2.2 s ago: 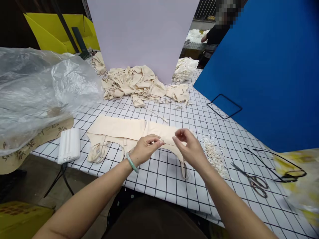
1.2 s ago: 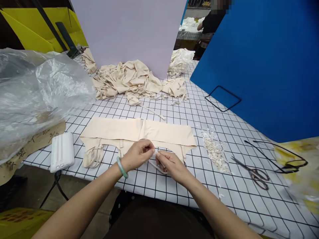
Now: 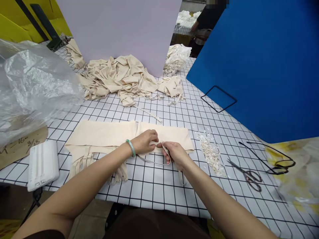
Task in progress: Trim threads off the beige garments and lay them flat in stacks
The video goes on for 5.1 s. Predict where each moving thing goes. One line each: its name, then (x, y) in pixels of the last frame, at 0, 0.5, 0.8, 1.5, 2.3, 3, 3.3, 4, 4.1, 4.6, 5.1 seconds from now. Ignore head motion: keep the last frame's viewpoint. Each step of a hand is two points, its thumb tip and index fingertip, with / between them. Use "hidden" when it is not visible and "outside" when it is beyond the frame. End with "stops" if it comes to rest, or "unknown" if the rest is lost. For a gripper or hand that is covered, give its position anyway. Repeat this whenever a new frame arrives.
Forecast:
beige strappy garment: (165, 137) (165, 137) (165, 137) (165, 137) (162, 139) (163, 138) (169, 138) (164, 136) (164, 135) (166, 135) (168, 115)
left hand: (154, 145)/(158, 144) (154, 145)/(157, 145) (154, 140)/(155, 143) (154, 141)/(155, 142) (142, 123)/(141, 124) (139, 127)/(138, 128) (142, 123)/(142, 124) (139, 121)/(137, 124) (141, 122)/(138, 124) (143, 120)/(141, 121) (91, 86)/(82, 87)
right hand: (162, 144)/(157, 146) (160, 145)/(163, 157) (161, 143)/(159, 148) (158, 142)/(156, 144) (188, 129)/(190, 130) (184, 131)/(188, 133) (188, 129)/(191, 131) (189, 127)/(188, 130) (187, 129)/(189, 130) (190, 131)/(190, 128) (219, 109)/(229, 97)

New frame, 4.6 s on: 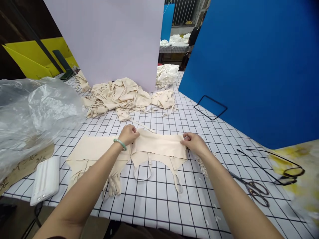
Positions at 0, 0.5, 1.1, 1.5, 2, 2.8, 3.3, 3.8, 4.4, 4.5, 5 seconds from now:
beige strappy garment: (159, 147) (129, 145) (85, 165) (97, 157) (87, 161) (91, 162) (95, 158) (100, 159) (90, 162) (89, 165) (90, 168)
left hand: (137, 133)/(135, 134) (81, 115)/(75, 116) (70, 147)/(64, 148) (83, 146)/(82, 139) (76, 157)/(75, 154) (62, 183)/(62, 185) (73, 155)/(74, 158) (82, 155)/(86, 146) (98, 168)/(96, 169) (107, 187)/(100, 192) (96, 209)/(100, 209)
right hand: (183, 141)/(183, 138) (182, 124)/(191, 113) (119, 147)/(123, 143) (127, 146)/(128, 140) (109, 151)/(112, 138) (83, 158)/(84, 148) (95, 149)/(95, 140) (89, 154)/(90, 144) (99, 160)/(100, 147) stops

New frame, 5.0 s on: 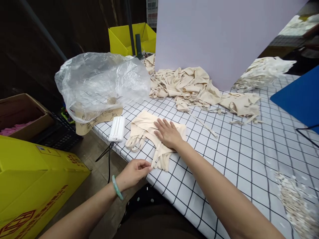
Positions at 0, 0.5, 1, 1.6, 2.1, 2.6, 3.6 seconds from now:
beige strappy garment: (156, 133) (157, 135) (159, 128) (156, 125) stops
beige strappy garment: hidden hidden hidden hidden (202, 121) (216, 134) (218, 163)
thin beige fabric strip: (206, 127) (206, 127) (206, 127) (193, 118) hidden hidden hidden
left hand: (153, 167)/(151, 169) (129, 149)/(128, 154) (155, 122)/(151, 113) (200, 121)/(196, 119) (203, 116)/(201, 111) (225, 143)/(221, 133) (210, 134)/(210, 131)
right hand: (155, 131)/(155, 123) (142, 130)/(141, 122) (160, 129)/(162, 120) (200, 123)/(196, 124) (210, 139)/(214, 132) (259, 172)/(247, 165) (232, 160)/(232, 158)

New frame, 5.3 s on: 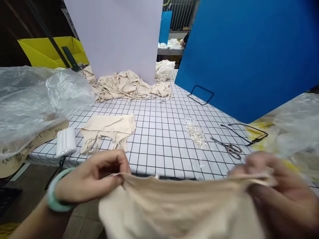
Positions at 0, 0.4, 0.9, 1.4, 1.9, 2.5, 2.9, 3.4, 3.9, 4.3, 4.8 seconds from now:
beige strappy garment: (182, 209) (163, 138) (161, 138) (161, 137) (164, 137) (166, 137) (165, 136) (162, 135) (166, 135) stops
left hand: (121, 179)/(122, 180) (141, 125)/(143, 123) (147, 129)/(148, 127) (145, 128)/(147, 123) (154, 142)/(152, 128) (154, 141)/(150, 127) (144, 130)/(143, 124) (140, 125)/(140, 127) (149, 134)/(150, 126) (180, 155)/(189, 151) (184, 170)/(196, 168)

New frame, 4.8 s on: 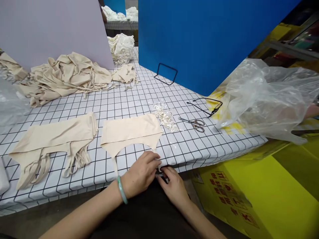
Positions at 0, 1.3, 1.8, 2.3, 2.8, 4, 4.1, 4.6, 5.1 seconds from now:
beige strappy garment: (132, 131) (129, 132) (125, 130) (127, 131) (127, 131) (126, 129) (125, 129) (125, 128) (127, 131)
left hand: (154, 166)/(164, 161) (167, 160)/(169, 163) (152, 146)/(153, 145) (159, 154)/(154, 157) (152, 153)/(150, 158) (141, 135)/(143, 137) (140, 135)/(143, 138) (139, 134)/(143, 137) (153, 134)/(156, 124)
right hand: (158, 174)/(158, 175) (160, 140)/(159, 151) (159, 136)/(151, 136) (154, 144)/(149, 142) (152, 153)/(153, 160) (142, 135)/(144, 142) (142, 134)/(144, 141) (145, 132)/(147, 139) (156, 167)/(156, 164)

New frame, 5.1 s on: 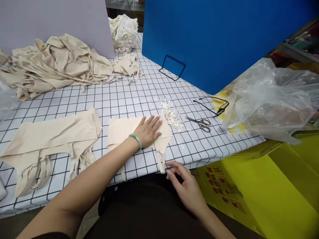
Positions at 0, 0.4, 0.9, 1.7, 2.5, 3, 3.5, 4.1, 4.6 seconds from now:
beige strappy garment: (138, 133) (141, 135) (141, 135) (138, 145) (130, 146) (129, 143) (136, 135) (135, 133) (135, 132)
left hand: (160, 133)/(163, 123) (159, 134)/(162, 126) (140, 140)/(144, 134) (119, 182)/(126, 177) (119, 181)/(124, 174) (115, 169)/(114, 173) (125, 144)/(129, 147) (125, 140)/(127, 143) (126, 140)/(126, 144)
right hand: (168, 169)/(166, 165) (175, 166)/(170, 164) (162, 157)/(162, 161) (131, 197)/(132, 199) (112, 149)/(113, 147) (115, 168)/(125, 179) (133, 148)/(131, 151) (130, 143)/(128, 146) (131, 141)/(127, 143)

